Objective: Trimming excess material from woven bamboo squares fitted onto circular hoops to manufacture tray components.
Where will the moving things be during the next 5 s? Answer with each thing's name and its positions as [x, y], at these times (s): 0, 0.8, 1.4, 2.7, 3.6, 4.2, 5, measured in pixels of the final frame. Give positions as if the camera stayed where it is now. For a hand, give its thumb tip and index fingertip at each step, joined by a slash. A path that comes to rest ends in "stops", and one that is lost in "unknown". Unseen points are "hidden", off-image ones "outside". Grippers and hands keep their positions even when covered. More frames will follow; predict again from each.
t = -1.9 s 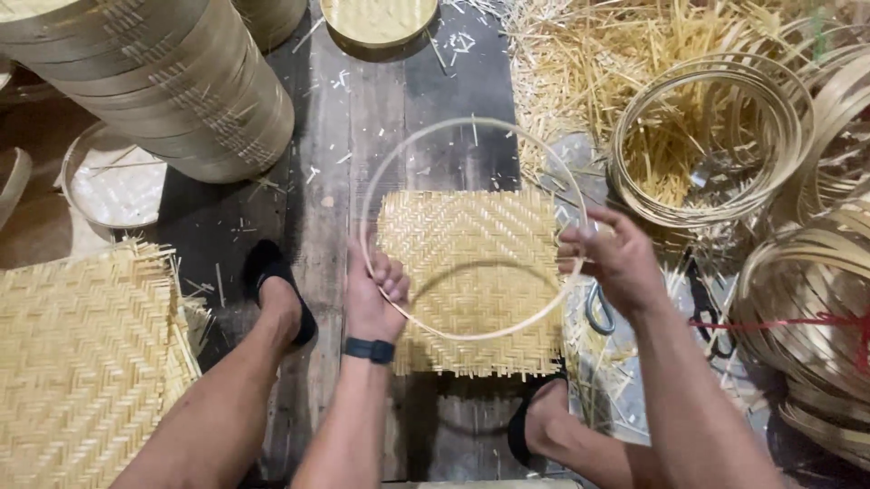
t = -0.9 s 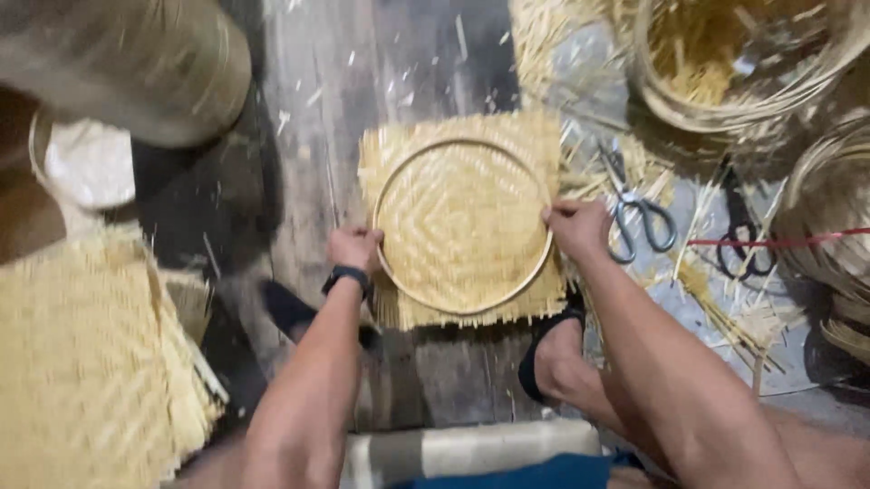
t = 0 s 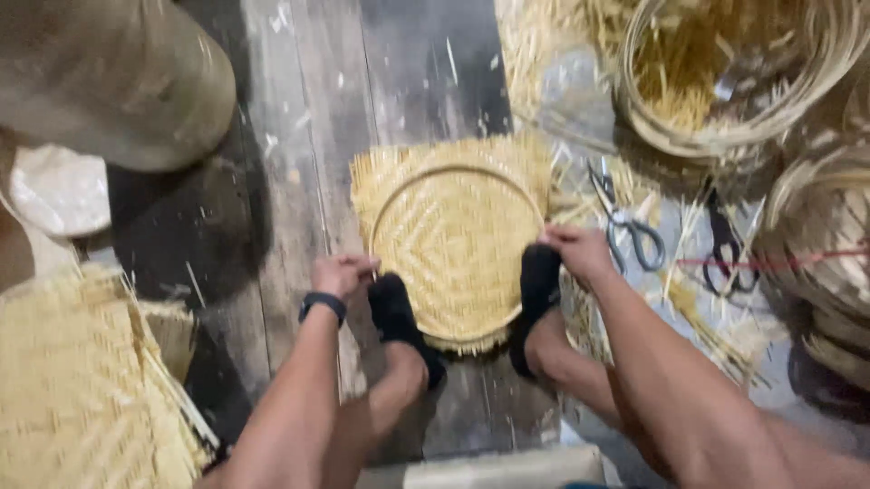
woven bamboo square: [455, 244] [459, 237] [455, 248] [432, 235] [465, 239] [460, 268] [454, 248]
bamboo hoop: [458, 254] [458, 226] [456, 242] [432, 235] [465, 239] [460, 264] [454, 248]
round wooden mold: hidden hidden hidden hidden [465, 219] [456, 260] [450, 251]
gray-handled scissors: [618, 221] [618, 221] [618, 221] [618, 221] [618, 221] [618, 221] [569, 263]
left hand: [375, 256]/[370, 255] [449, 159]/[447, 161] [451, 167]/[447, 184] [338, 211]/[329, 221] [316, 211]/[356, 207] [486, 220]/[415, 218] [498, 265]/[475, 208]
right hand: [544, 235]/[548, 224] [458, 177]/[462, 161] [501, 173]/[508, 194] [521, 166]/[529, 152] [614, 179]/[569, 188] [643, 242]/[642, 245] [559, 274]/[574, 259]

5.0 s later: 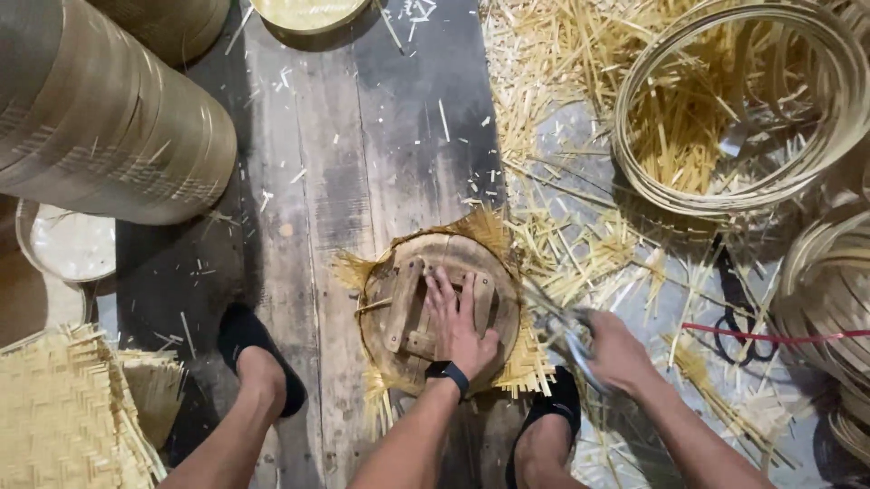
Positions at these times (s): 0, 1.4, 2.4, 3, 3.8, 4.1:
gray-handled scissors: [568, 330] [527, 274] [556, 284] [548, 286] [561, 289] [534, 283]
left hand: [493, 327]/[467, 269] [514, 326]/[457, 285] [472, 372]/[473, 316] [501, 341]/[447, 279] [478, 370]/[463, 295] [471, 376]/[468, 302]
right hand: [561, 336]/[580, 317] [542, 296]/[572, 281] [571, 298]/[585, 283] [553, 298]/[578, 286] [570, 302]/[583, 294] [548, 296]/[565, 281]

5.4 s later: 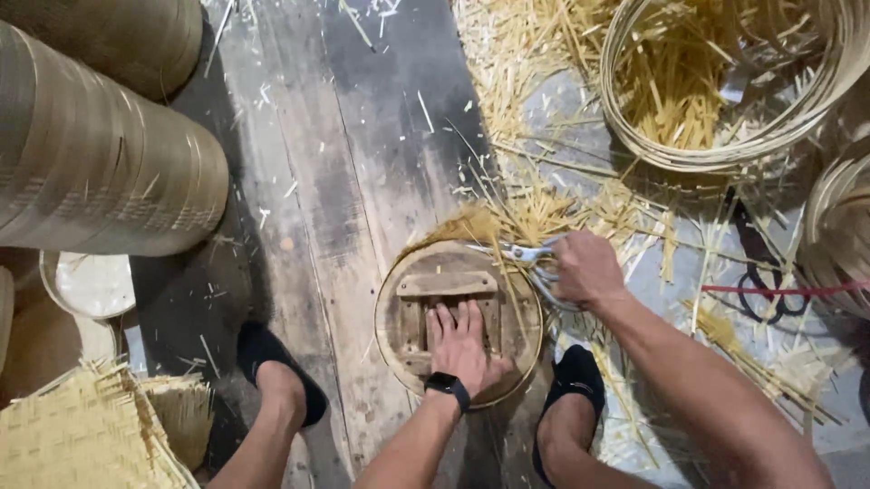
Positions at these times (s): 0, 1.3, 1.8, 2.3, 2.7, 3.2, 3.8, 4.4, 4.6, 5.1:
woven bamboo square: [458, 321] [455, 328] [456, 329] [461, 338] [450, 339] [453, 334] [450, 332] [445, 341] [441, 346] [435, 339]
bamboo hoop: [458, 323] [455, 330] [456, 331] [461, 338] [450, 339] [453, 334] [450, 332] [445, 341] [441, 346] [435, 339]
round wooden mold: [458, 323] [455, 330] [456, 331] [461, 338] [450, 339] [456, 334] [455, 334] [449, 341] [448, 343] [447, 328]
gray-handled scissors: [527, 258] [626, 344] [518, 271] [527, 272] [516, 268] [629, 241] [638, 273] stops
left hand: [505, 368]/[464, 305] [489, 387]/[471, 316] [478, 375]/[471, 319] [455, 374]/[479, 334] [442, 381]/[471, 349] [450, 285]/[450, 277] [490, 258]/[476, 255] [384, 292]/[382, 293] [378, 302]/[376, 305] [389, 373]/[392, 375]
right hand: [554, 275]/[567, 262] [625, 355]/[638, 333] [538, 286]/[558, 267] [553, 278]/[563, 269] [550, 275]/[552, 260] [628, 280]/[666, 261] [529, 317]/[534, 321] [526, 359]/[531, 357] stops

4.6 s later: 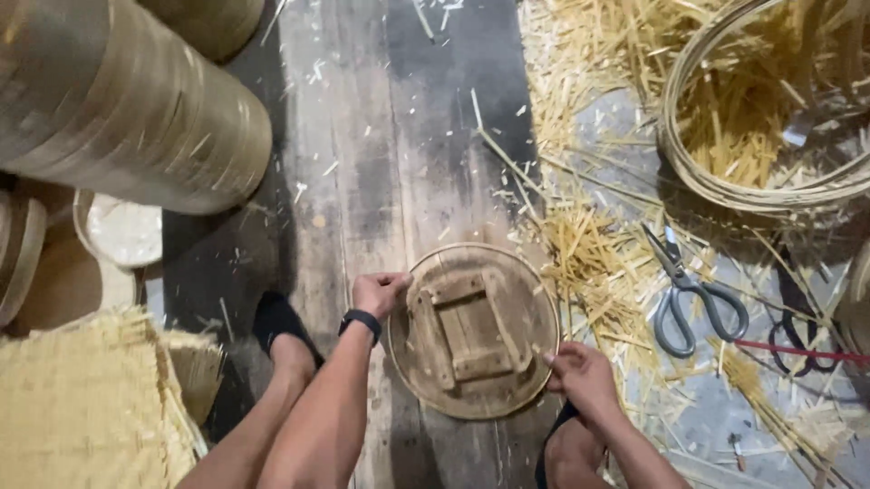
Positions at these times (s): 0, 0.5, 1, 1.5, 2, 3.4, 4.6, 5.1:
woven bamboo square: [473, 330] [474, 315] [468, 271] [434, 313] outside stops
bamboo hoop: [473, 330] [474, 315] [474, 271] [434, 313] outside stops
round wooden mold: [473, 330] [475, 314] [496, 288] [614, 334] [559, 330] [461, 302] hidden [427, 273]
woven bamboo square: [84, 405] [84, 405] [84, 405] [84, 405] [84, 405] [49, 451] [461, 294] [511, 291]
left hand: [406, 280]/[403, 282] [407, 350]/[409, 352] [453, 330]/[426, 311] [383, 366]/[384, 353] [361, 237]/[304, 201] [233, 381]/[194, 376] [388, 298]/[382, 302] [485, 370]/[483, 363]
right hand: [547, 354]/[553, 351] [542, 358]/[551, 358] [494, 282]/[486, 261] [675, 336]/[639, 309] [623, 318]/[591, 305] [545, 328]/[521, 332] [520, 292]/[552, 261] [456, 341]/[453, 296]

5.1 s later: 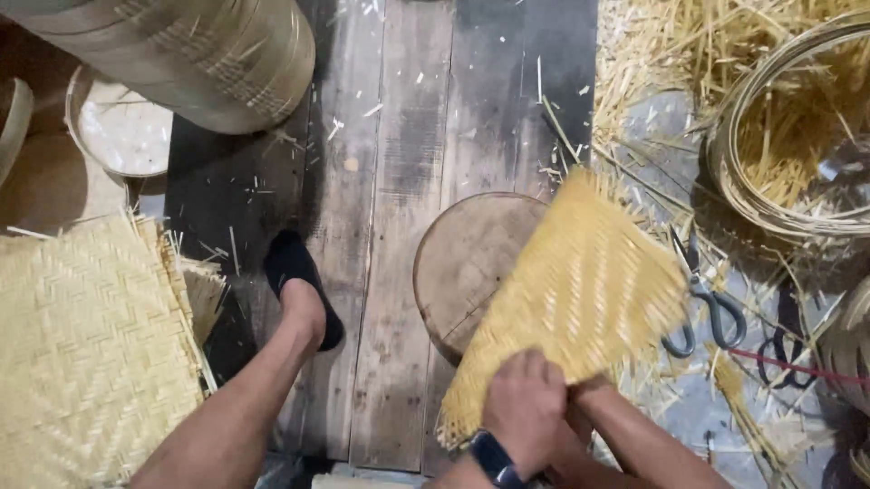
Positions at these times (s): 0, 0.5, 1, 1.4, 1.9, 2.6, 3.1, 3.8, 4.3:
woven bamboo square: [571, 302] [502, 281] [487, 282] [484, 284] [506, 284] stops
bamboo hoop: hidden hidden hidden outside [725, 316] outside [581, 298] [525, 334] [511, 257]
left hand: [532, 378]/[532, 371] [412, 286]/[405, 282] [410, 282]/[403, 278] [407, 282]/[391, 274] [656, 343]/[648, 275] [518, 283]/[521, 390] [422, 262]/[456, 256] [405, 224]/[402, 253] [385, 228]/[388, 244]
right hand: [496, 343]/[501, 297] [504, 329]/[511, 284] [831, 229]/[862, 193] outside [817, 294]/[798, 246] [535, 401]/[599, 350] [777, 215]/[722, 236] [685, 242]/[653, 273] [656, 272]/[644, 242]

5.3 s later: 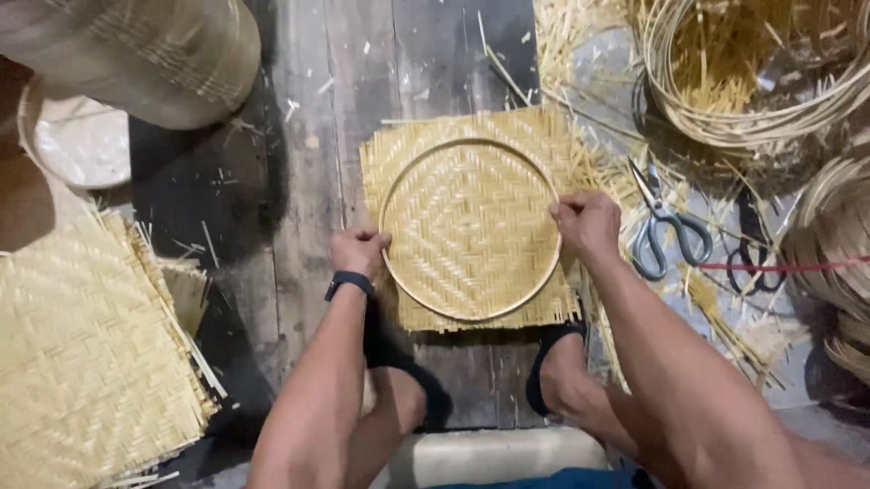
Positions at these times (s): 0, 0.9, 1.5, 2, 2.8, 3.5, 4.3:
woven bamboo square: [469, 221] [469, 221] [478, 222] [479, 239] [473, 238] [467, 245] [479, 249]
bamboo hoop: [470, 231] [471, 259] [480, 243] [479, 245] [471, 244] [465, 248] [476, 247]
left hand: [385, 239]/[376, 235] [393, 245]/[383, 233] [461, 155]/[467, 150] [469, 155]/[452, 176] [398, 171]/[390, 170] [360, 219]/[372, 233] [520, 232]/[461, 198]
right hand: [555, 210]/[563, 205] [547, 232]/[557, 224] [467, 265]/[461, 242] [508, 141]/[509, 155] [560, 146]/[561, 161] [565, 225]/[548, 237] [645, 272]/[671, 253]

